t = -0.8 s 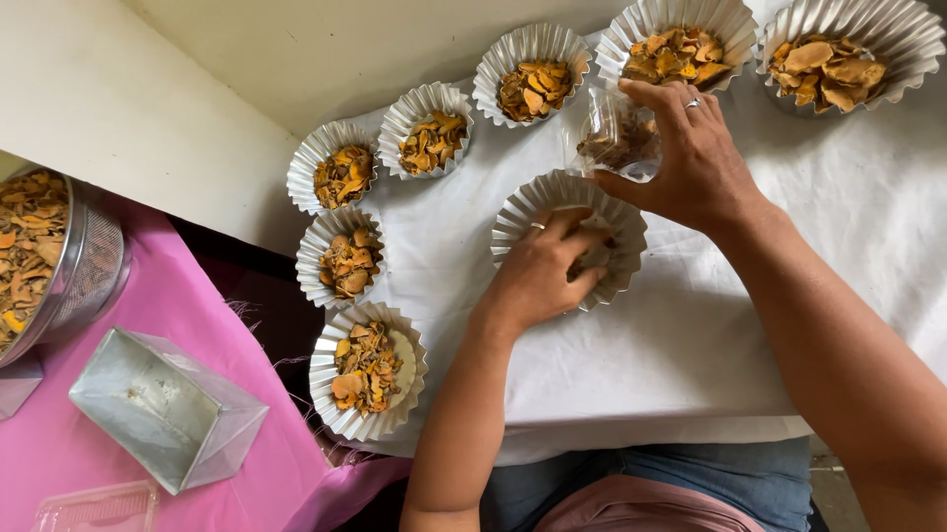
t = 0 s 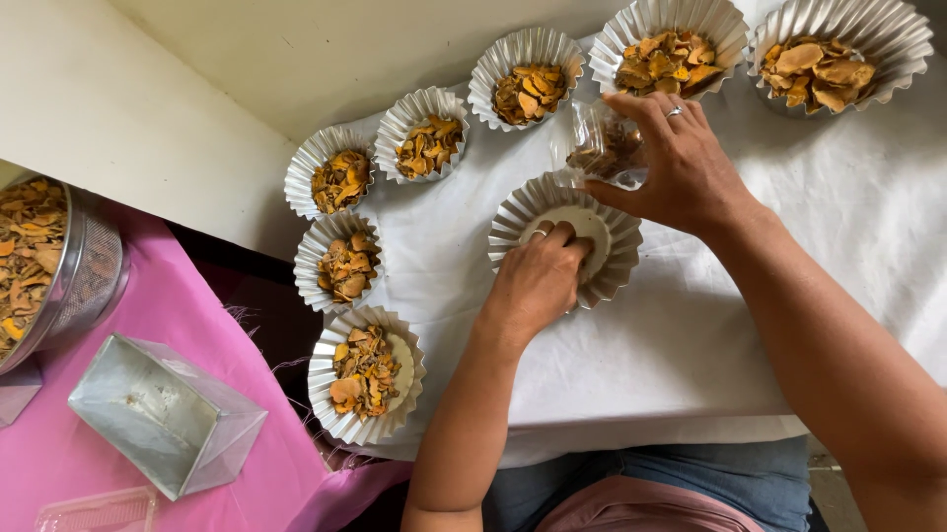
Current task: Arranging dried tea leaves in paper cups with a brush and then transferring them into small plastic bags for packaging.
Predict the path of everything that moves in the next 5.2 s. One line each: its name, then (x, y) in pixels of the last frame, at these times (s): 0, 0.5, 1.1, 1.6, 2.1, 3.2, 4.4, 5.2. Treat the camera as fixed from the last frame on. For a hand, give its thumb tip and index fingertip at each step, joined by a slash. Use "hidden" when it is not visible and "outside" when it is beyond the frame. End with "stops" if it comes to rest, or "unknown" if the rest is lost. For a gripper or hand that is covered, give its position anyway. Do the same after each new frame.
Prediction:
small clear plastic bag of dried slices: (605, 145) (602, 154) (588, 186) (576, 187) (590, 176) (528, 186) (614, 154) (619, 144)
pinch of dried orange-brown slices: hidden (535, 203) (548, 186) (546, 185) (544, 183) hidden hidden hidden
left hand: (561, 265)/(582, 257) (539, 216)/(539, 200) (544, 196)/(542, 171) (527, 198)/(539, 174) (540, 211)/(530, 181) (522, 216)/(518, 190) (535, 233)/(511, 201) (534, 266)/(554, 242)
right hand: (588, 187)/(610, 100) (593, 193)/(597, 121) (572, 218)/(578, 146) (576, 219)/(573, 144) (572, 210)/(583, 125) (700, 155)/(703, 163) (578, 195)/(628, 103) (596, 187)/(614, 85)

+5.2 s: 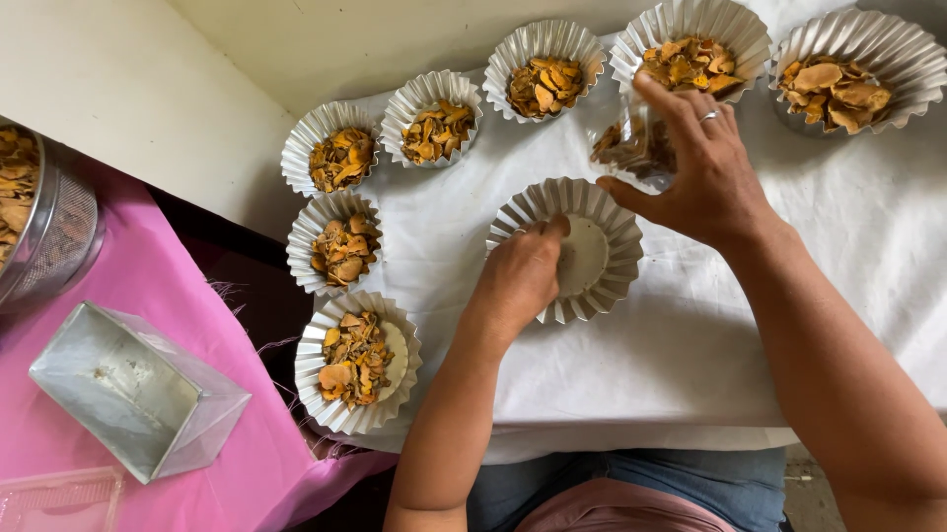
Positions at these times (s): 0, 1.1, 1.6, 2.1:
small clear plastic bag of dried slices: (636, 143) (599, 198) (602, 193) (505, 159)
left hand: (536, 262)/(557, 239) (595, 228)/(584, 200) (560, 212)/(564, 204) (465, 188)/(466, 173)
right hand: (608, 186)/(639, 82) (581, 222)/(588, 140) (585, 240)/(594, 123) (627, 217)/(634, 191)

